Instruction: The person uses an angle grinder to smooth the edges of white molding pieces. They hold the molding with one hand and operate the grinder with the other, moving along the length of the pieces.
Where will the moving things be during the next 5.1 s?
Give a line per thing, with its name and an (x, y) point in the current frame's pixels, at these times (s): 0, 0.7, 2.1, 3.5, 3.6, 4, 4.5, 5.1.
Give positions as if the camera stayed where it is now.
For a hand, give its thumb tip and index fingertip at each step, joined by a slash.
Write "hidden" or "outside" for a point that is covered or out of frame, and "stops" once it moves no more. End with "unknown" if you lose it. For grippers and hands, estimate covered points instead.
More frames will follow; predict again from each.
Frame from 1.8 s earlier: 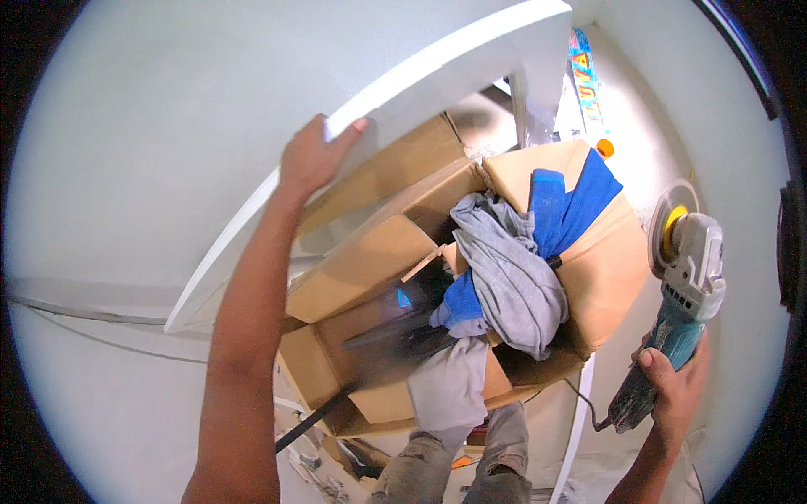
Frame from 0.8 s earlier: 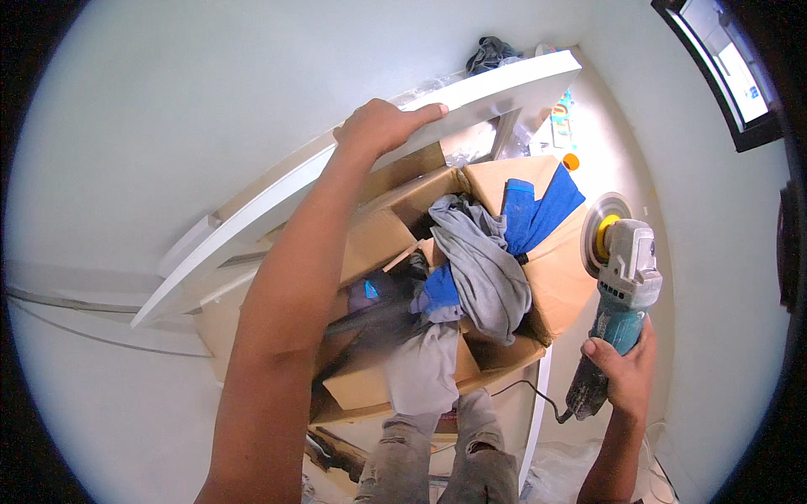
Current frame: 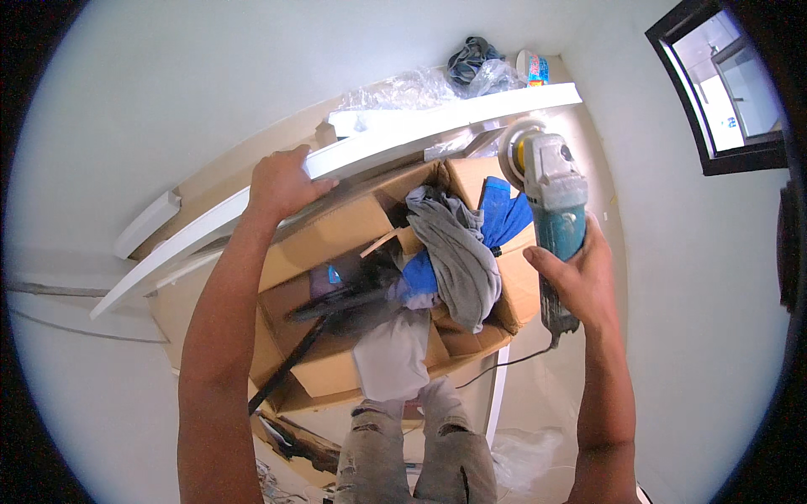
teal and silver angle grinder: (557, 217) (522, 198) (492, 209) (561, 264) (566, 273) (564, 275) (571, 279) (610, 286)
white panel door: (322, 170) (316, 177) (316, 183) (315, 141) (312, 125) (311, 84) (315, 85) (360, 139)
left hand: (336, 187)/(303, 154) (338, 192)/(311, 169) (340, 197)/(313, 168) (321, 140)/(292, 119) (316, 124)/(286, 100) (301, 90)/(276, 74) (306, 94)/(276, 91) (436, 108)/(380, 111)
right hand: (534, 251)/(561, 222) (503, 240)/(535, 209) (475, 253)/(511, 220) (529, 294)/(562, 264) (534, 299)/(570, 267) (536, 301)/(576, 281) (539, 308)/(580, 282) (579, 313)/(617, 279)

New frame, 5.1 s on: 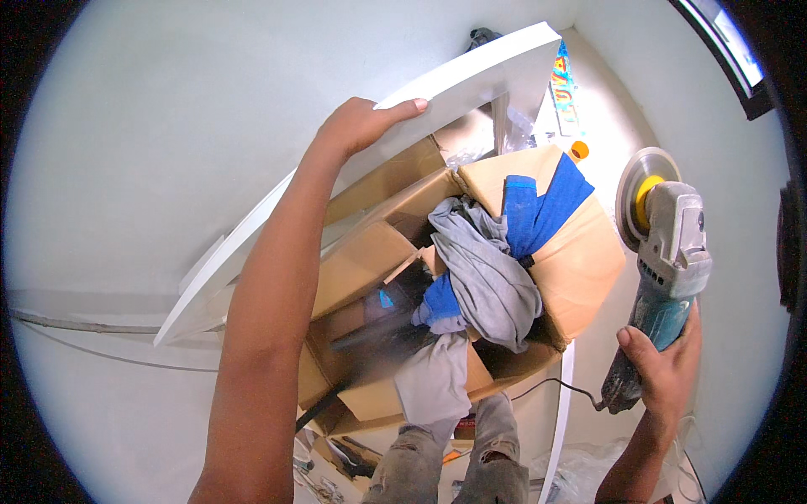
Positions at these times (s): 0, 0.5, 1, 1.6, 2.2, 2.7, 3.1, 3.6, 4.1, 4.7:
teal and silver angle grinder: (663, 292) (648, 290) (574, 208) (521, 215) (530, 214) (540, 215) (593, 230) (626, 252) (656, 291) (624, 348)
white panel door: (359, 164) (343, 170) (340, 196) (341, 214) (340, 217) (337, 218) (354, 205) (350, 204) (379, 211) (379, 211)
left hand: (426, 113)/(380, 129) (414, 113)/(388, 126) (376, 197)/(349, 172) (383, 208)/(361, 187) (379, 213)/(357, 195) (381, 214)/(355, 195) (456, 168)/(405, 163) (440, 191)/(402, 166) (369, 243)/(348, 182) (354, 498)/(331, 478)
right hand: (623, 334)/(673, 279) (614, 337)/(648, 290) (552, 267)/(585, 215) (505, 271)/(544, 224) (506, 268)/(548, 221) (516, 272)/(555, 229) (553, 283)/(594, 241) (582, 307)/(622, 264) (604, 351)/(654, 292) (580, 417)/(631, 327)

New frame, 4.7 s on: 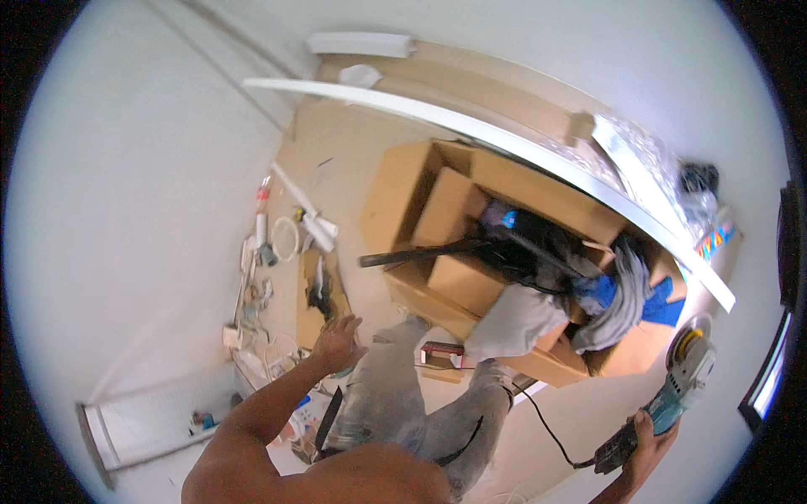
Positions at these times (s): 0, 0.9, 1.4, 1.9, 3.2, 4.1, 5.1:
teal and silver angle grinder: (668, 401) (359, 198) (320, 122) (256, 116) (237, 98) (325, 141) (268, 32)
white panel door: (523, 151) (523, 151) (523, 151) (345, 94) (378, 34) (403, 3) outside
left hand: (366, 350)/(356, 316) (262, 255)/(260, 246) (253, 149)/(254, 145) (287, 95)/(288, 85) (295, 52)/(301, 36) outside (295, 9)/outside
right hand: (642, 413)/(667, 398) (322, 226)/(392, 206) (288, 140)/(345, 130) (241, 121)/(265, 132) (226, 97)/(246, 110) (306, 147)/(350, 149) (249, 50)/(280, 34)

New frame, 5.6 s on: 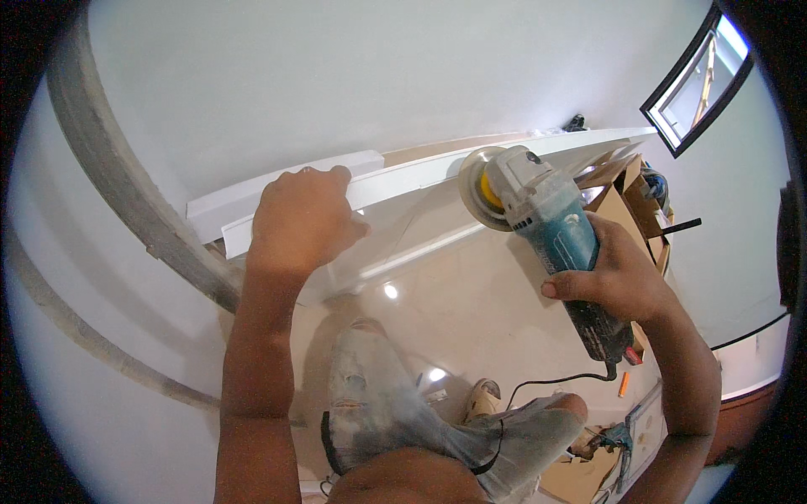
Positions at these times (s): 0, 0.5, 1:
teal and silver angle grinder: (559, 237) (563, 248) (572, 254)
white panel door: (530, 164) (540, 163) (555, 168)
left hand: (359, 231)/(329, 195) (370, 247)/(339, 213) (370, 256)/(337, 223)
right hand: (547, 290)/(561, 242) (552, 302)/(566, 254) (561, 309)/(574, 265)

